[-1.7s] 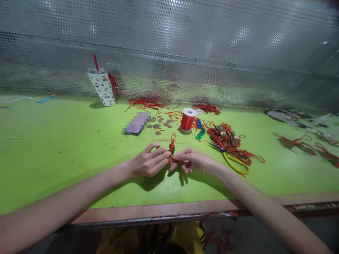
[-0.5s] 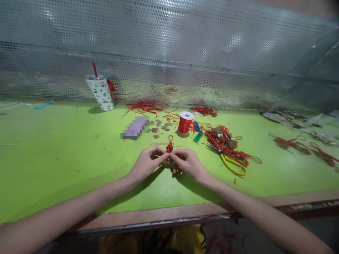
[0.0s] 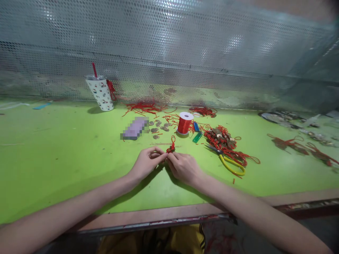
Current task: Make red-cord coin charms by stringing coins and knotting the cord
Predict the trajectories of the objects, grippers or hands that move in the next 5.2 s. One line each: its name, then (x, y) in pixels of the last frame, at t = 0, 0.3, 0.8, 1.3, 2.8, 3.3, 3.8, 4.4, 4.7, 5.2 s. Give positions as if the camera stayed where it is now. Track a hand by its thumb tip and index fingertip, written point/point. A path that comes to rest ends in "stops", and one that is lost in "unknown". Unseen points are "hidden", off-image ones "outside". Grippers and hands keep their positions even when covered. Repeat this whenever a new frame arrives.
left hand: (172, 155)/(165, 157) (172, 154)/(165, 156) (172, 152)/(166, 154) (173, 152)/(166, 154) (169, 150)/(165, 152) stops
right hand: (168, 161)/(167, 161) (167, 160)/(167, 161) (171, 151)/(170, 146) (167, 153)/(165, 152) (172, 148)/(169, 152) (171, 151)/(168, 151) (171, 151)/(170, 155) (167, 153)/(168, 156) stops

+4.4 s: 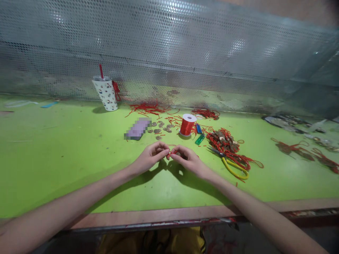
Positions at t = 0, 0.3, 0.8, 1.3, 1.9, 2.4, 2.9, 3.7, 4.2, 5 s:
red-cord coin charm: (174, 153) (174, 152) (174, 153) (177, 155) (178, 161) (178, 161) (177, 161) (176, 162) (178, 156) (177, 157)
left hand: (172, 151)/(169, 151) (172, 151)/(169, 156) (170, 151)/(168, 154) (169, 158)/(170, 155) (170, 160)/(173, 160) (170, 165)/(176, 166) (149, 127)/(141, 120) (149, 128)/(141, 128) (172, 148)/(172, 152) (178, 153)/(178, 155)
right hand: (170, 154)/(171, 157) (171, 153)/(171, 155) (170, 153)/(172, 156) (172, 151)/(174, 154) (171, 152)/(174, 156) (173, 150)/(175, 155) (172, 150)/(175, 155) (171, 151)/(173, 157) (175, 146)/(176, 152) (176, 146)/(176, 151)

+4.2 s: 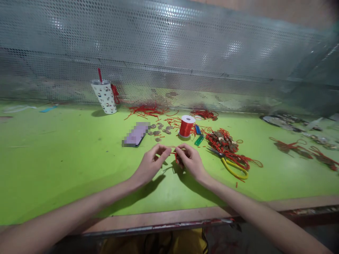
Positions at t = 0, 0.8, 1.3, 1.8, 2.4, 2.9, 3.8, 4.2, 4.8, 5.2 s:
left hand: (172, 149)/(172, 154) (178, 155)/(178, 156) (177, 153)/(179, 156) (179, 160)/(176, 163) (174, 154)/(173, 161) (170, 151)/(171, 158) (171, 148)/(170, 154) (175, 153)/(171, 155) (174, 150)/(172, 156) (171, 149)/(171, 153)
right hand: (175, 147)/(176, 153) (175, 148)/(176, 153) (176, 149)/(176, 153) (177, 148)/(176, 153) (177, 148)/(174, 152) (170, 155)/(173, 157) (174, 153)/(174, 153) (172, 156)/(173, 152) (175, 151)/(176, 149) (175, 151)/(175, 149)

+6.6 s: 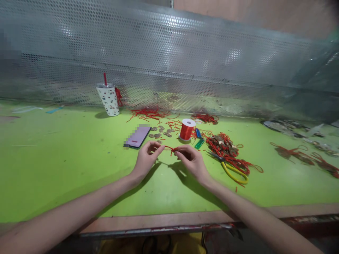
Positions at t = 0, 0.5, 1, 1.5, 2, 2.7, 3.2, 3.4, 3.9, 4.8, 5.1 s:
red-cord coin charm: (176, 152) (175, 155) (176, 156) (176, 159) (177, 161) (177, 163) (179, 163) (177, 162) (176, 166) stops
left hand: (166, 146)/(162, 148) (172, 151)/(170, 158) (172, 151)/(170, 154) (173, 152)/(171, 154) (172, 152)/(170, 153) (171, 151)/(171, 153) (171, 150)/(168, 152) (170, 150)/(169, 152) (171, 152)/(170, 154) (173, 153)/(172, 156) (173, 153)/(172, 156)
right hand: (175, 153)/(174, 152) (177, 157)/(169, 152) (172, 158)/(173, 151) (170, 159)/(174, 150) (169, 157)/(172, 159) (170, 155)/(175, 160) (172, 152)/(176, 158) (171, 154)/(175, 159) (172, 152)/(172, 156) (178, 148)/(178, 154) (178, 148)/(179, 155)

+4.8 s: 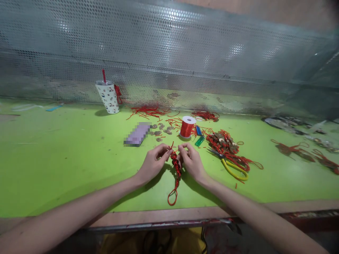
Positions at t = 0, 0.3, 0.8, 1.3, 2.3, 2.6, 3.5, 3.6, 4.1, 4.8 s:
red-cord coin charm: (176, 166) (175, 165) (178, 160) (179, 159) (179, 161) (179, 161) (177, 164) (177, 164) (176, 160) (174, 157)
left hand: (173, 151)/(173, 154) (174, 151)/(172, 154) (176, 157)/(177, 157) (175, 153)/(173, 156) (179, 157)/(176, 161) (179, 156)/(175, 159) (172, 150)/(168, 155) (172, 148)/(168, 155) (170, 146)/(167, 152) (171, 148)/(168, 152)
right hand: (178, 146)/(179, 152) (178, 146)/(179, 153) (177, 147)/(177, 154) (177, 146)/(179, 151) (177, 147)/(179, 152) (177, 147)/(178, 151) (171, 152)/(174, 157) (171, 153)/(174, 157) (171, 151)/(172, 156) (169, 157)/(168, 152)

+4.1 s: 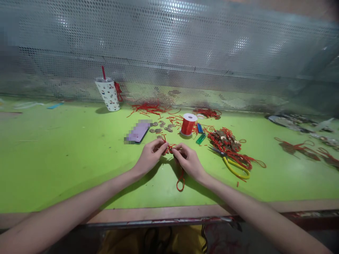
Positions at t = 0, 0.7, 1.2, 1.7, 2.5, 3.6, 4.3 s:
red-cord coin charm: (176, 158) (175, 155) (177, 151) stops
left hand: (170, 144)/(167, 150) (172, 146)/(168, 150) (171, 146)/(169, 151) (171, 145)/(169, 149) (168, 150)/(172, 145) (174, 151)/(172, 154) (174, 151)/(171, 155)

